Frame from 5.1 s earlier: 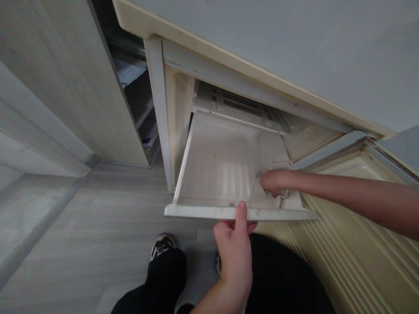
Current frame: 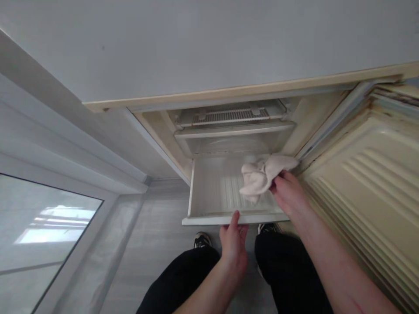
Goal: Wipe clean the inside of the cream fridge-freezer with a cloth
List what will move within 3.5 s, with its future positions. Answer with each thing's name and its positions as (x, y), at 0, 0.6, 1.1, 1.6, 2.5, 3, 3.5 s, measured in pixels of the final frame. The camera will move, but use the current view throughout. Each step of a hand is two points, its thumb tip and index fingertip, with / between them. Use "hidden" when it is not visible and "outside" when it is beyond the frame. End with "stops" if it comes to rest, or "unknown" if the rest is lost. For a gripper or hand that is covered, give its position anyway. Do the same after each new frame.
off-white cloth: (262, 176) (242, 164) (225, 159) (209, 177) (211, 177) (212, 164) (220, 213)
right hand: (265, 171)/(264, 170) (244, 155)/(248, 154) (225, 148)/(223, 149) (203, 169)/(200, 168) (207, 172)/(206, 172) (220, 168)/(215, 169) (228, 208)/(226, 215)

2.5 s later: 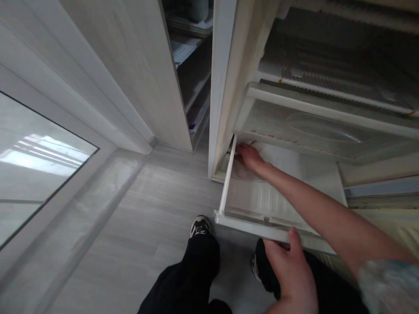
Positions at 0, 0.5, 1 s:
off-white cloth: (240, 164) (247, 150) (245, 211)
right hand: (237, 157)/(234, 156) (257, 158)/(249, 157) (257, 209)/(252, 215)

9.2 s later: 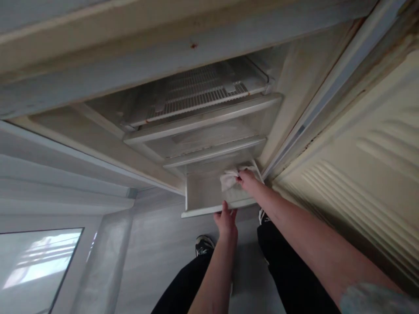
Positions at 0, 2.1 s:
off-white cloth: (229, 181) (206, 196)
shallow translucent plastic freezer drawer: (216, 189) (227, 189)
right hand: (235, 168)/(239, 168) (198, 183)/(199, 177)

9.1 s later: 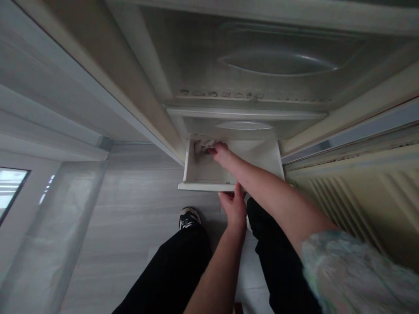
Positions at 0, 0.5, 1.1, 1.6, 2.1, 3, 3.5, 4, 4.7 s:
off-white cloth: (204, 147) (202, 145) (255, 174) (230, 180) (238, 180) (256, 179) (263, 207) (260, 218) (274, 229)
shallow translucent plastic freezer drawer: (232, 166) (234, 166) (232, 165) (232, 165) (234, 166) (227, 167) (226, 159) (224, 152) (228, 148)
right hand: (213, 145)/(207, 142) (214, 141)/(208, 135) (263, 173)/(260, 172) (233, 194)/(235, 193) unknown

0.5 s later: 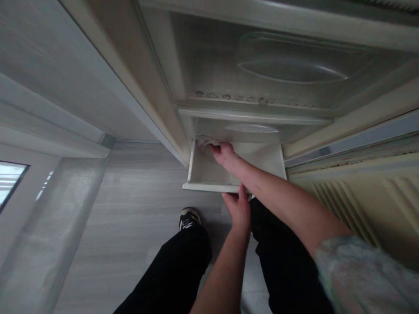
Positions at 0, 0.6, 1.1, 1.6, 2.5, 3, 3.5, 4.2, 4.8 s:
off-white cloth: (206, 146) (257, 177) (233, 181) (240, 181) (259, 181) (270, 208) (268, 219) (281, 229) outside
shallow translucent plastic freezer drawer: (237, 167) (235, 166) (235, 166) (236, 167) (230, 168) (229, 160) (228, 153) (231, 150) (231, 150)
right hand: (218, 142)/(212, 136) (265, 175)/(261, 175) (235, 195)/(237, 194) unknown

